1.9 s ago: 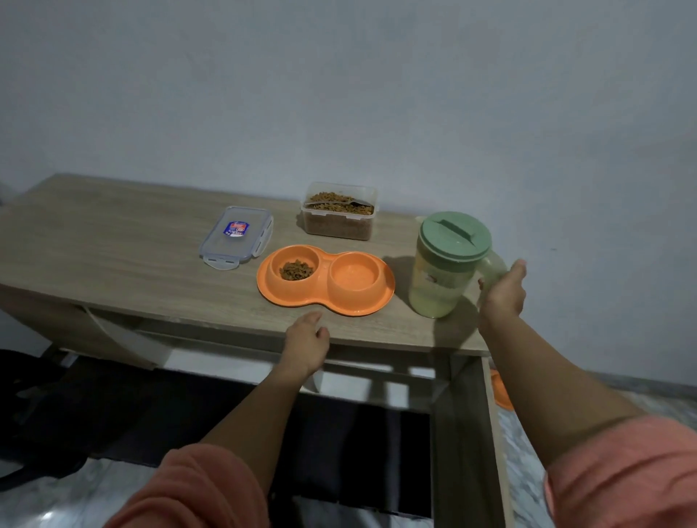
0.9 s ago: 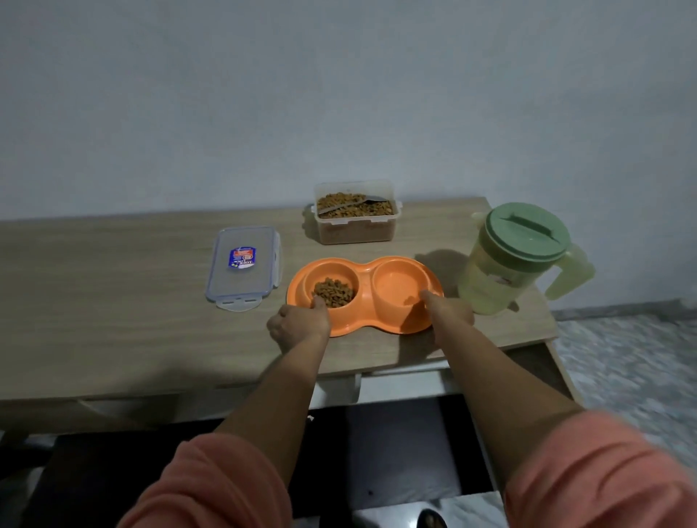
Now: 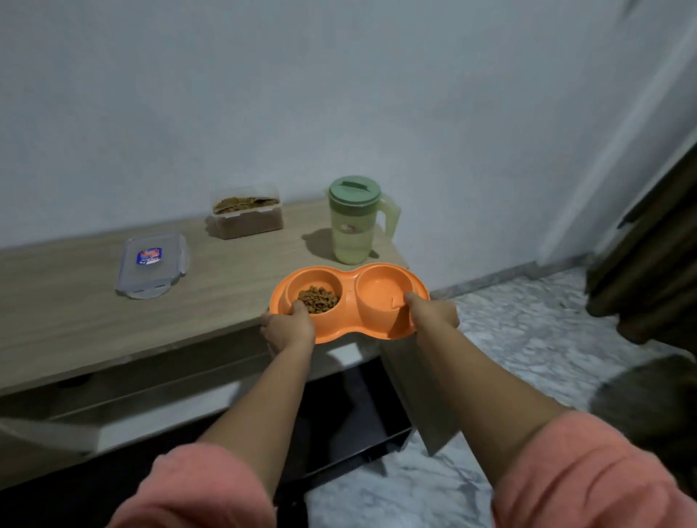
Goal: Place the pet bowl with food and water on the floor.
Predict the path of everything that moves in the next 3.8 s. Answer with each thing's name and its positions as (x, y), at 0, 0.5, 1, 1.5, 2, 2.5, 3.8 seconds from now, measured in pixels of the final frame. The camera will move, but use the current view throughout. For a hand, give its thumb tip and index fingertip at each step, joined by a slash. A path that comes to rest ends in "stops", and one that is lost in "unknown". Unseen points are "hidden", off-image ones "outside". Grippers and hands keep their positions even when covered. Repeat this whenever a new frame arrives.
orange double pet bowl: (348, 302) (492, 306) (559, 261) (585, 226) (532, 196) (488, 198) (400, 322)
left hand: (295, 300)/(274, 317) (429, 293)/(398, 305) (499, 249)/(464, 260) (536, 227)/(503, 244) (494, 197)/(469, 212) (457, 205)/(437, 220) (386, 327)/(381, 337)
right hand: (404, 292)/(423, 308) (564, 304)/(573, 325) (626, 261)/(632, 281) (638, 216)/(638, 232) (572, 186)/(573, 200) (519, 190)/(527, 198) (417, 316)/(421, 323)

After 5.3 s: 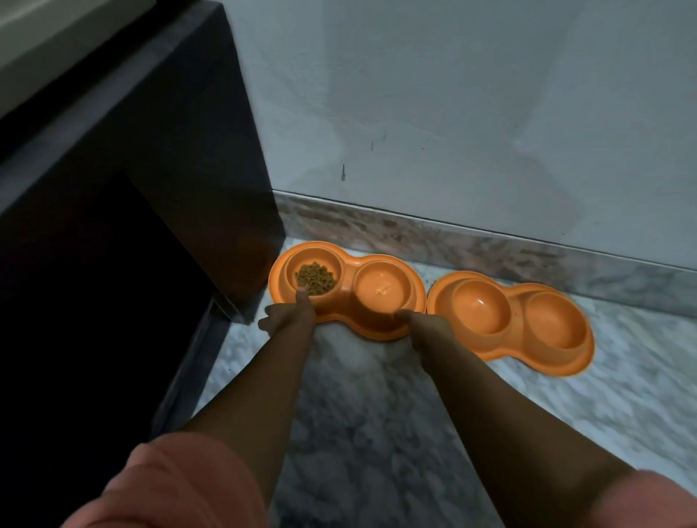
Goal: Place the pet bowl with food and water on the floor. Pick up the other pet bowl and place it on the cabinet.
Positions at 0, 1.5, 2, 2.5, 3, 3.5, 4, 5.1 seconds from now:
orange double pet bowl: (346, 288) (334, 280) (334, 280) (334, 280) (334, 280) hidden hidden hidden
orange double pet bowl: (512, 321) (546, 315) outside hidden hidden hidden hidden hidden
left hand: (297, 289)/(273, 314) (506, 314)/(452, 325) unknown
right hand: (395, 312)/(403, 324) (604, 341)/(601, 363) unknown

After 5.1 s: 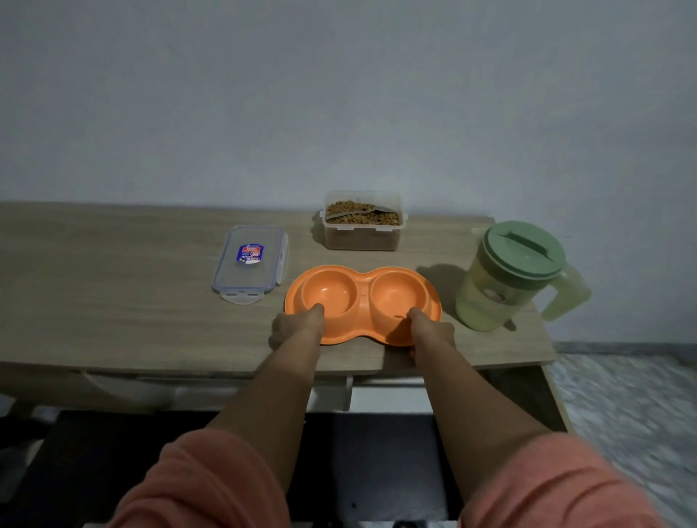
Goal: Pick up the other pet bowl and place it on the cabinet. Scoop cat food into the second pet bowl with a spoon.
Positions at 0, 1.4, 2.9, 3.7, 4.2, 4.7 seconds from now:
clear plastic cat food container: (363, 222) (364, 220) (340, 220) (285, 269) (315, 266) (311, 281)
metal spoon: (363, 212) (363, 212) (363, 212) (363, 212) (292, 273) (346, 222)
left hand: (322, 303)/(298, 317) (328, 213)/(322, 235) (306, 204)/(317, 219) (227, 250)/(276, 257) (246, 250)/(275, 256) (249, 259)/(269, 260)
right hand: (410, 307)/(433, 325) (399, 230)/(401, 250) (395, 218)/(378, 223) (325, 236)/(333, 207) (255, 293)/(240, 283) (319, 211)/(319, 211)

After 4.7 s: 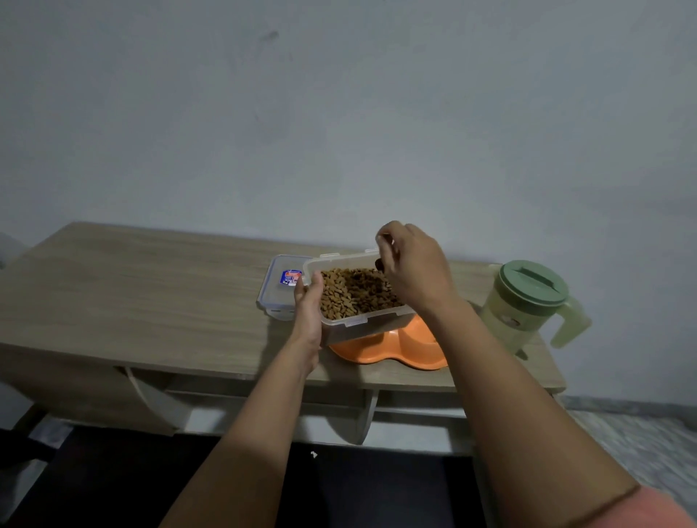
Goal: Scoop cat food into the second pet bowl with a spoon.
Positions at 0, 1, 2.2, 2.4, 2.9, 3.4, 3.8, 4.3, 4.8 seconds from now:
clear plastic cat food container: (357, 296) (344, 297) (318, 301) (315, 301) (302, 293) (300, 291) (300, 291) (304, 288) (305, 299)
metal spoon: (383, 253) (389, 276) (376, 282) (374, 282) (406, 284) (397, 280) (360, 266) (353, 279) (363, 282)
left hand: (321, 268)/(320, 278) (306, 269)/(299, 275) (280, 286)/(273, 296) (275, 296)/(267, 299) (266, 291)/(256, 299) (267, 294)/(253, 298) (268, 297)/(252, 299) (263, 290)/(252, 292) (269, 303)/(254, 305)
right hand: (383, 233)/(380, 235) (424, 243)/(408, 251) (420, 265)/(403, 267) (419, 265)/(404, 267) (449, 268)/(432, 271) (416, 254)/(407, 260) (387, 231)/(375, 238) (379, 258)/(364, 266) (403, 267)/(388, 270)

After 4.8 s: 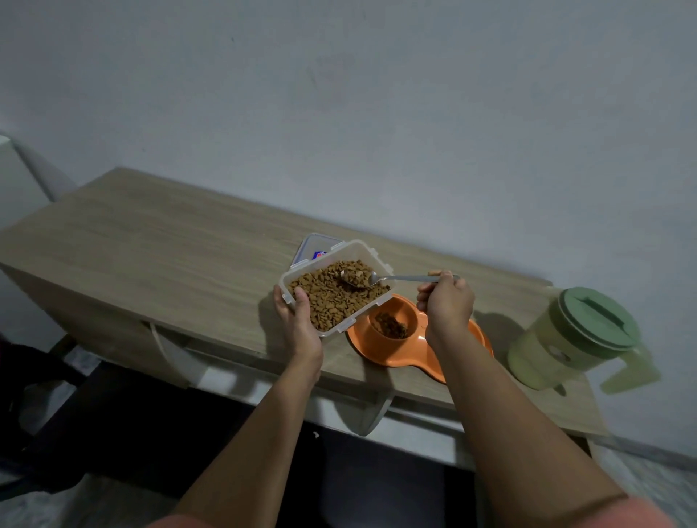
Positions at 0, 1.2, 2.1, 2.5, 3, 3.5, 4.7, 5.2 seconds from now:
clear plastic cat food container: (337, 290) (329, 285) (341, 291) (333, 293) (322, 287) (331, 279) (350, 269) (379, 287)
metal spoon: (397, 278) (410, 259) (392, 285) (398, 282) (440, 294) (412, 258) (344, 279) (431, 248)
left hand: (298, 289)/(282, 286) (290, 286)/(276, 285) (299, 287)/(286, 278) (291, 290)/(282, 288) (283, 288)/(271, 287) (292, 283)/(281, 284) (309, 259)/(303, 261) (342, 254)/(344, 263)
right hand: (450, 274)/(432, 275) (453, 245)/(437, 248) (432, 279)/(416, 282) (449, 283)/(433, 284) (496, 298)/(477, 297) (437, 258)/(426, 252) (348, 286)/(334, 270) (431, 279)/(434, 257)

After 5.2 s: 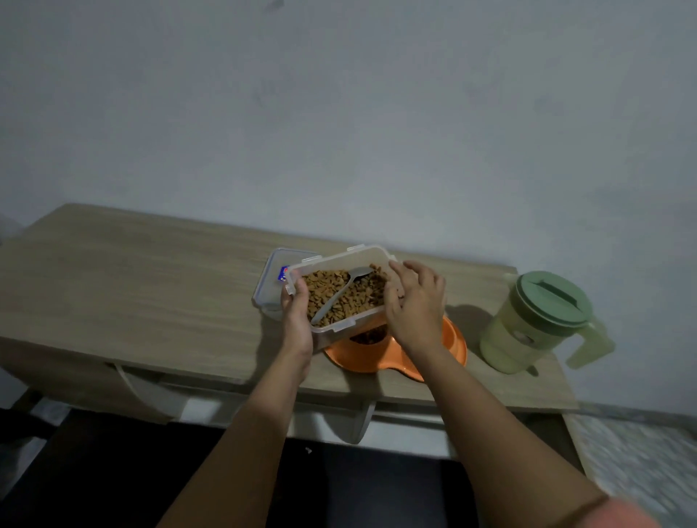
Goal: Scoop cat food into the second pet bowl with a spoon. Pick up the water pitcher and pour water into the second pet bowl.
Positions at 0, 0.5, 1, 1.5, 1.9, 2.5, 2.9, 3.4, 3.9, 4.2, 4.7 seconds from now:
clear plastic cat food container: (343, 296) (400, 268) (398, 255) stops
green lidded water pitcher: (535, 321) (535, 321) (535, 321) (535, 321) (535, 321) (535, 321) (535, 321) (535, 321) (533, 322) (533, 323) (517, 337)
left hand: (301, 269)/(309, 275) (376, 238)/(364, 251) (363, 242)/(362, 245) (360, 237)/(358, 244) (364, 225)/(345, 231) (380, 227)/(366, 227) (422, 295)/(405, 290) (437, 396)/(411, 379) (427, 408)/(402, 378) (420, 420)/(401, 377) (420, 424)/(403, 377)
right hand: (393, 282)/(394, 260) (444, 276)/(434, 279) (439, 259)/(433, 259) (432, 255)/(425, 256) (439, 244)/(452, 253) (474, 230)/(478, 232) (537, 272)/(533, 266) (598, 342)/(613, 313) (577, 344)/(580, 337) (574, 342)/(577, 326) (566, 326)/(556, 310)

